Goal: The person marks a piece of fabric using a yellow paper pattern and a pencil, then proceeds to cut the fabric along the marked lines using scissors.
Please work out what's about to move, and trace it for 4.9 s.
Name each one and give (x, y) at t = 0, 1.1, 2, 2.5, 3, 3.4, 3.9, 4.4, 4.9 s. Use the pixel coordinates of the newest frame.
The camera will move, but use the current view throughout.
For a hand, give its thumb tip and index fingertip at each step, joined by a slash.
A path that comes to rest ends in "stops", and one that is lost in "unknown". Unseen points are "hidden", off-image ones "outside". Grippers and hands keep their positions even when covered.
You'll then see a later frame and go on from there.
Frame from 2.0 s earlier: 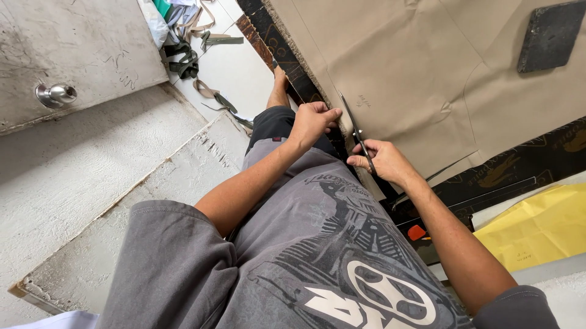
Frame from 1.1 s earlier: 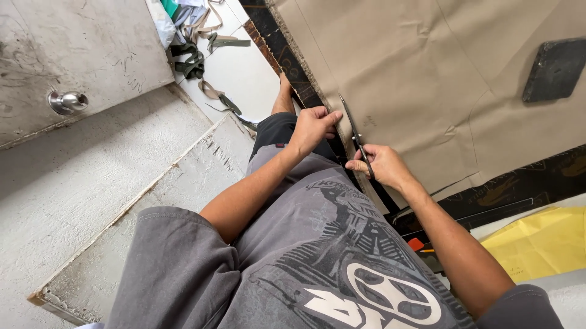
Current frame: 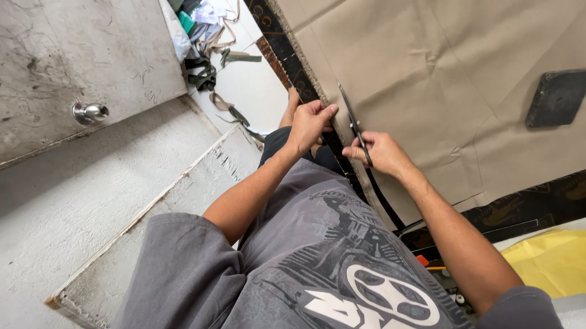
black-handled scissors: (354, 126) (341, 88) (332, 72) (326, 45) (315, 27) (312, 22) (301, 4) outside outside
large beige fabric sheet: (440, 96) (437, 72) (404, 50) (434, 27) outside outside outside outside outside
long beige and green fabric strip: (355, 164) (345, 136) (337, 125) (338, 111) (327, 93) (322, 87) (311, 69) (310, 61) (303, 49)
left hand: (336, 106)/(330, 118) (319, 69)/(316, 81) (308, 39)/(307, 49) (309, 36)/(308, 50) (296, 11)/(293, 27) outside/(286, 18) outside outside outside
right hand: (342, 152)/(352, 150) (329, 116)/(341, 117) (320, 97)/(333, 102) (313, 76)/(328, 79) (301, 60)/(317, 64) (297, 54)/(312, 59) (287, 37)/(304, 42) (280, 19)/(298, 26) outside/(285, 0)

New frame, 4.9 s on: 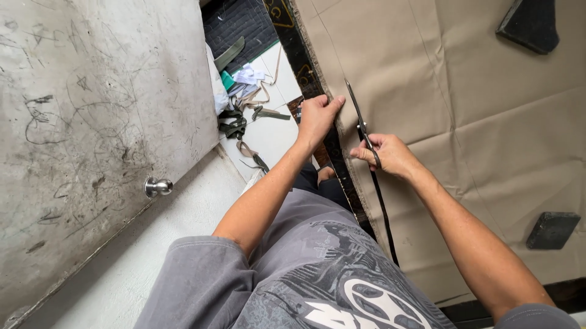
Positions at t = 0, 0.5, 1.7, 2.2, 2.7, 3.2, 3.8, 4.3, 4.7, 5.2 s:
black-handled scissors: (363, 127) (357, 113) (351, 86) (353, 62) (349, 58) (358, 79) (407, 249) (391, 251) (341, 195) (257, 100)
large beige fabric sheet: (462, 128) (462, 132) (466, 131) (473, 122) (477, 130) (471, 125) (398, 109) (398, 109) (398, 109) (390, 73)
long beige and green fabric strip: (362, 174) (358, 170) (354, 152) (355, 142) (356, 143) (357, 144) (385, 180) (388, 175) stops
left hand: (340, 98)/(336, 112) (332, 78)/(328, 90) (326, 59)/(324, 72) (330, 58)/(325, 74) (331, 59)/(326, 76) (333, 57)/(329, 72) (409, 203)/(404, 196) (425, 116)/(434, 102) outside outside
right hand: (349, 148)/(360, 151) (345, 135)/(355, 139) (337, 112)/(352, 117) (343, 92)/(355, 92) (338, 91)/(352, 94) (346, 114)/(359, 111) (387, 237)/(387, 241) (375, 241)/(383, 251) (368, 213)/(374, 226) (233, 98)/(243, 105)

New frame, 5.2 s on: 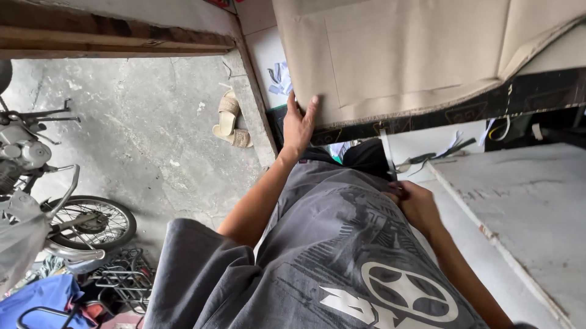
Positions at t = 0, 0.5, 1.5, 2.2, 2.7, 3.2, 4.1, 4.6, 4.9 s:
black-handled scissors: (392, 174) (353, 151) (345, 148) (342, 122) (341, 120) (337, 106) (336, 85) (382, 140) (502, 181)
large beige fabric sheet: (421, 50) (415, 63) (413, 64) (414, 54) (420, 47) (421, 45) (423, 44) outside outside
long beige and green fabric strip: (526, 53) (526, 53) (526, 53) (526, 53) (526, 53) (526, 53) (526, 53) (526, 53) (538, 33)
left hand: (318, 97)/(295, 92) (318, 97)/(314, 107) (317, 97)/(315, 111) (317, 98)/(314, 110) (295, 45)/(286, 58) (299, 43)/(304, 55) (303, 46)/(305, 51) (303, 45)/(282, 31) (444, 115)/(445, 95)
right hand: (384, 193)/(391, 186) (338, 171)/(341, 166) (329, 167)/(338, 167) (323, 144)/(336, 146) (322, 135)/(334, 141) (317, 120)/(333, 132) (317, 103)/(336, 114) (365, 166)/(377, 162) (475, 184)/(469, 190)

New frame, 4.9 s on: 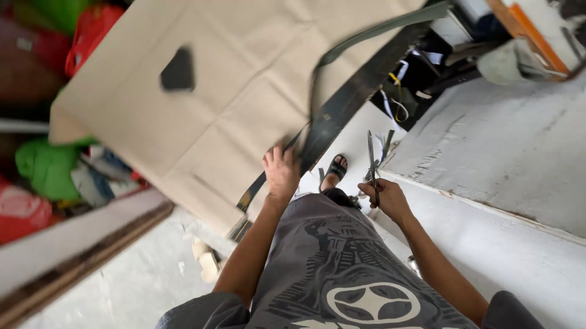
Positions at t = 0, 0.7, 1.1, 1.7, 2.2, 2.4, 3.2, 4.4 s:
black-handled scissors: (373, 171) (405, 230) (360, 269) (308, 290) (427, 200) (454, 118) (403, 87) (350, 36)
long beige and green fabric strip: (318, 78) (482, 147) (478, 239) (387, 259) (447, 246) hidden hidden hidden
left hand: (302, 161)/(291, 151) (471, 176)/(469, 175) (476, 247)/(474, 250) (354, 279)/(357, 272) (447, 202)/(415, 192) (453, 125)/(445, 126) (405, 84)/(405, 83) (355, 35)/(352, 32)
right hand: (357, 187)/(365, 191) (400, 224)/(388, 233) (363, 259)/(346, 261) (298, 285)/(291, 284) (411, 214)/(409, 219) (457, 132)/(460, 132) outside (581, 16)/outside

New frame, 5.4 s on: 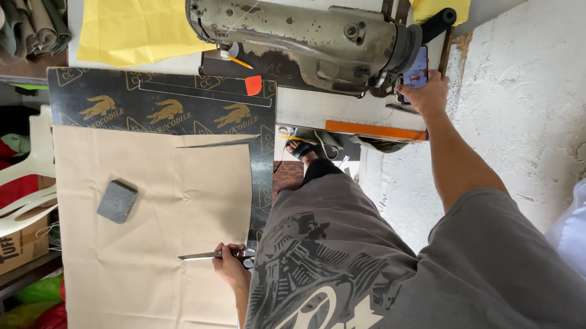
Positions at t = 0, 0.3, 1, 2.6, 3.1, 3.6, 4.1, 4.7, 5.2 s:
black-handled scissors: (222, 255) (223, 257) (242, 178) hidden (182, 112) (189, 86) (185, 94) (227, 127) (242, 142)
large beige fabric sheet: (151, 233) (151, 233) (151, 233) (196, 257) (165, 284) (156, 277) (161, 278) stops
square dark stone weight: (117, 201) (117, 201) (117, 201) (117, 201) (117, 201) (117, 201) (130, 189) (200, 205) (200, 205)
left hand: (226, 248)/(222, 245) (228, 250)/(224, 247) (228, 182)/(230, 180) outside outside (217, 202)/(190, 208) (158, 179)/(122, 194) (154, 305)/outside outside
right hand: (398, 86)/(428, 74) (400, 83)/(432, 69) (260, 201)/(248, 184) unknown

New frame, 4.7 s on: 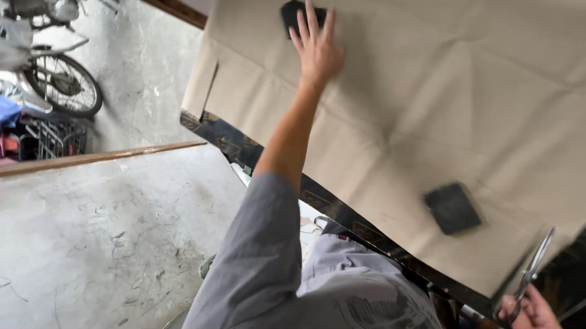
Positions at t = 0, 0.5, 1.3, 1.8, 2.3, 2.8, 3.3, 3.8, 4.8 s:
black-handled scissors: (529, 276) (497, 278) outside outside outside outside (575, 230) (560, 224) (534, 210)
large beige fabric sheet: (403, 119) (403, 119) (403, 119) (403, 119) (474, 201) (480, 192) (482, 176) (472, 173) (467, 167)
square dark stone weight: (452, 208) (452, 208) (452, 208) (452, 208) (452, 208) (452, 208) (452, 208) (454, 200) (421, 201)
five-sided dark stone weight: (300, 18) (268, 95) hidden hidden hidden hidden hidden hidden hidden
small beige fabric offcut: hidden hidden (547, 257) (547, 257) (547, 257) (546, 257) (526, 293) stops
left hand: (346, 55)/(334, 13) (277, 99)/(264, 87) (524, 259)/(532, 250) (519, 247)/(535, 246) (520, 247)/(533, 249) (532, 257)/(539, 256) (514, 243)/(515, 221) (509, 238)/(513, 218) (479, 204)/(452, 165)
right hand: (508, 295)/(523, 277) (472, 293)/(482, 291) outside outside outside outside (584, 273)/outside (563, 260)/(576, 246) (535, 244)/(568, 237)

